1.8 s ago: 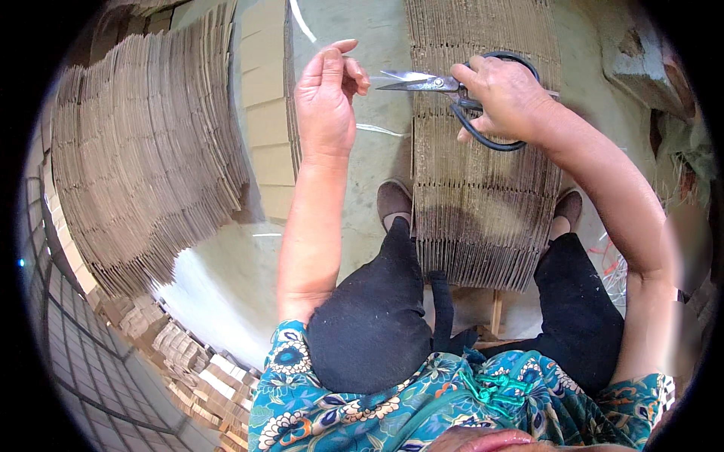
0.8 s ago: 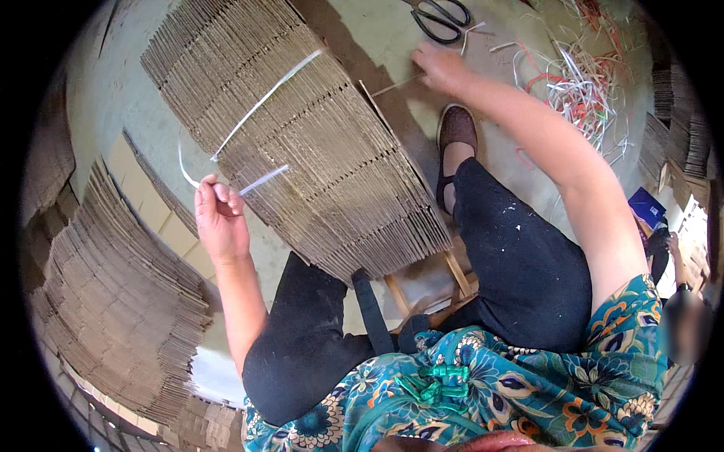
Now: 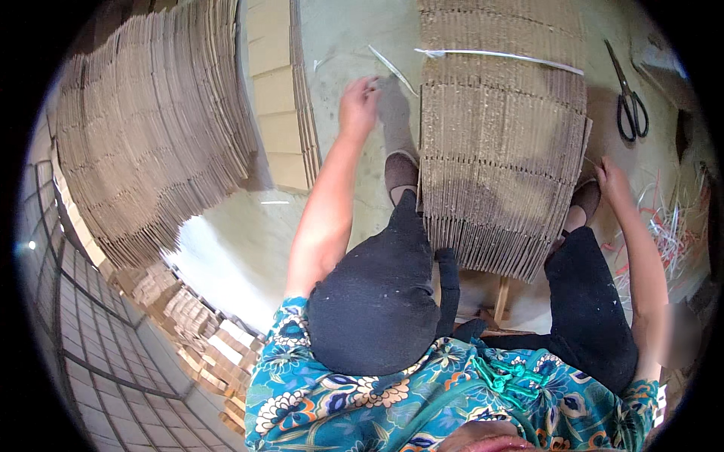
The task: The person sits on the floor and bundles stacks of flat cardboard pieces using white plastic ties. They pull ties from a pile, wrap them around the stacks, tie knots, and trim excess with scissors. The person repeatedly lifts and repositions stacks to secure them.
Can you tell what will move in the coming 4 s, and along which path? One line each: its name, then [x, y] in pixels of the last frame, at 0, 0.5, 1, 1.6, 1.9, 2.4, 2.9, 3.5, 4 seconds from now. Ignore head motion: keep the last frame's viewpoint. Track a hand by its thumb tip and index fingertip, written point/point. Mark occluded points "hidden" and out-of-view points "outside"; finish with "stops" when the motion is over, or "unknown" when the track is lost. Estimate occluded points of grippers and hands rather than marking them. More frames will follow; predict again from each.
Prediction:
long white plastic tie: [590, 162] [419, 92] [392, 104] [390, 93] [394, 88] [412, 89] stops
short white plastic tie: hidden [355, 83] [331, 110] [318, 86] [307, 89] [374, 82] [365, 87] [371, 85] [374, 84]
left hand: [378, 93]/[372, 78] [384, 90]/[386, 86] [330, 110]/[329, 108] [326, 97]/[325, 97] [322, 99]/[320, 97] [374, 94]/[371, 91] [375, 95]/[377, 96] [378, 93]/[379, 98] [385, 92]/[387, 95]
right hand: [598, 168]/[601, 161] [606, 160]/[609, 158] [624, 110]/[628, 110] [380, 100]/[378, 87] [380, 95]/[385, 97] [385, 94]/[389, 97] [384, 91]/[387, 89] [396, 93]/[396, 91] [389, 94]/[390, 90]

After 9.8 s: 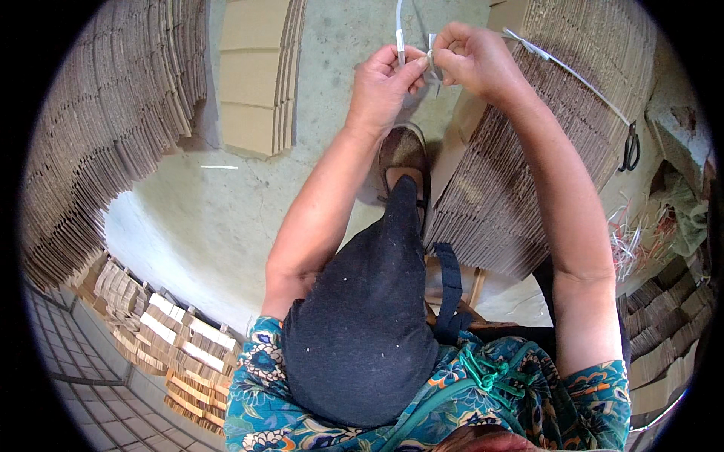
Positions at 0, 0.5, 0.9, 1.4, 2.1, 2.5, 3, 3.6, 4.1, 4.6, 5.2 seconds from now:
long white plastic tie: [433, 54] [433, 54] [433, 53] [436, 58] [435, 58] [435, 55] [432, 68] [426, 64] [426, 61] [420, 64] [431, 41]
short white plastic tie: [400, 47] [410, 44] [418, 44] [427, 54] [412, 49] [419, 49] [422, 62] [403, 67] [410, 67] [395, 77] [346, 142]
left hand: [423, 62]/[424, 58] [421, 59]/[418, 53] [422, 58]/[416, 53] [420, 69]/[418, 58] [416, 63]/[411, 53] [421, 68]/[418, 56] [420, 74]/[422, 63] [414, 67]/[412, 62] [409, 70]/[409, 65] [404, 67]/[403, 60] [340, 128]/[326, 112]
right hand: [435, 56]/[438, 56] [436, 57]/[438, 56] [434, 55]/[437, 58] [435, 66]/[435, 66] [438, 60]/[442, 59] [436, 59]/[434, 55] [436, 67]/[435, 65] [431, 67]/[435, 61] [430, 57]/[439, 53] [419, 59]/[423, 47] [424, 52]/[419, 55]

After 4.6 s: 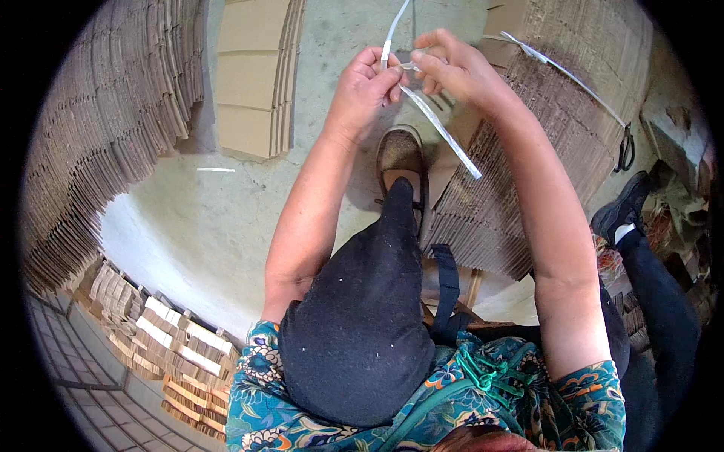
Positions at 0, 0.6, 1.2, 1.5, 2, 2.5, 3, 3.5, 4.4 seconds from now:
short white plastic tie: hidden [352, 51] [378, 25] [386, 27] [395, 38] [399, 46] [401, 50] [407, 60] [398, 71]
long white plastic tie: [416, 67] [427, 44] [427, 35] [436, 30] [434, 38] [423, 45] [421, 43] [425, 52] [416, 62]
short white plastic tie: [394, 79] [343, 145] [320, 114] stops
left hand: [400, 69]/[400, 62] [336, 130]/[322, 114] [382, 29]/[375, 24] [391, 28]/[391, 28] [424, 43]/[425, 40] [410, 43]/[411, 49] [413, 46]/[420, 55] [415, 48]/[417, 50] [398, 51]/[403, 59]
right hand: [416, 61]/[419, 49] [421, 55]/[416, 57] [425, 43]/[418, 47] [433, 36]/[425, 37] [422, 48]/[416, 49] [419, 49]/[406, 42] [422, 51]/[411, 36] [423, 39]/[411, 39] [414, 58]/[414, 52]

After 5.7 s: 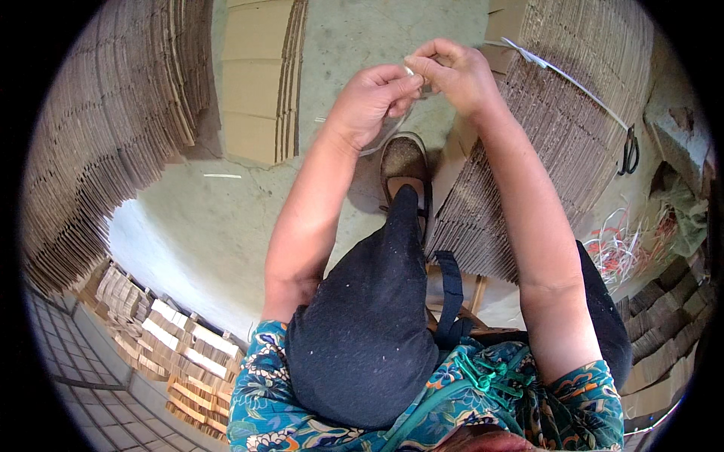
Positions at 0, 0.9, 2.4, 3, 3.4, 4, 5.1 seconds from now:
short white plastic tie: [400, 96] [380, 110] [354, 93] [343, 84] [371, 84] [373, 71] [424, 103]
long white plastic tie: [419, 75] [407, 77] [423, 89] [415, 91] [425, 96] [640, 244] [605, 186]
left hand: [413, 77]/[420, 81] [399, 74]/[401, 68] [346, 92]/[343, 88] [331, 86]/[326, 84] [369, 86]/[364, 84] [398, 91]/[396, 87] [425, 107]/[429, 104]
right hand: [412, 60]/[415, 61] [405, 75]/[405, 78] [636, 147]/[635, 145] [563, 152]/[561, 147] [590, 166]/[591, 162] [658, 223]/[657, 214] [532, 166]/[521, 156]

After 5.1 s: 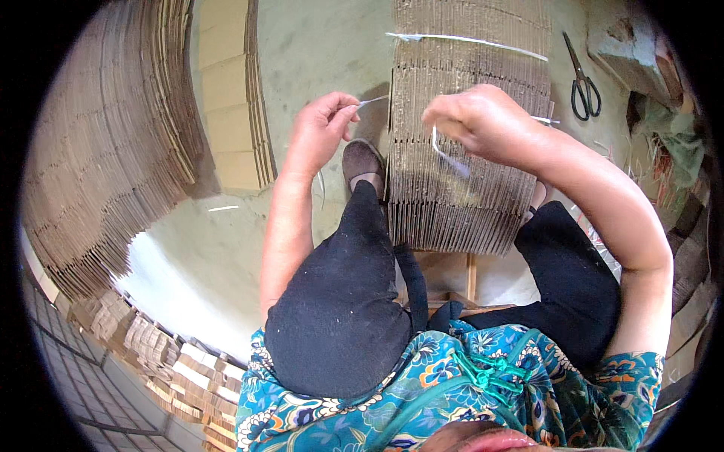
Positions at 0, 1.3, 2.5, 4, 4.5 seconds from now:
short white plastic tie: [351, 107] [343, 107] [372, 106] [405, 97] [395, 93]
long white plastic tie: [537, 119] [480, 112] [513, 116] [510, 116] [502, 115]
left hand: [351, 110]/[356, 107] [389, 102]/[393, 98] [380, 96]/[378, 105] [407, 95]/[405, 106] [399, 101]/[401, 114]
right hand: [442, 123]/[431, 119] [351, 106]/[354, 102] [412, 99]/[432, 93] [409, 62]/[405, 61] [410, 99]/[406, 97]

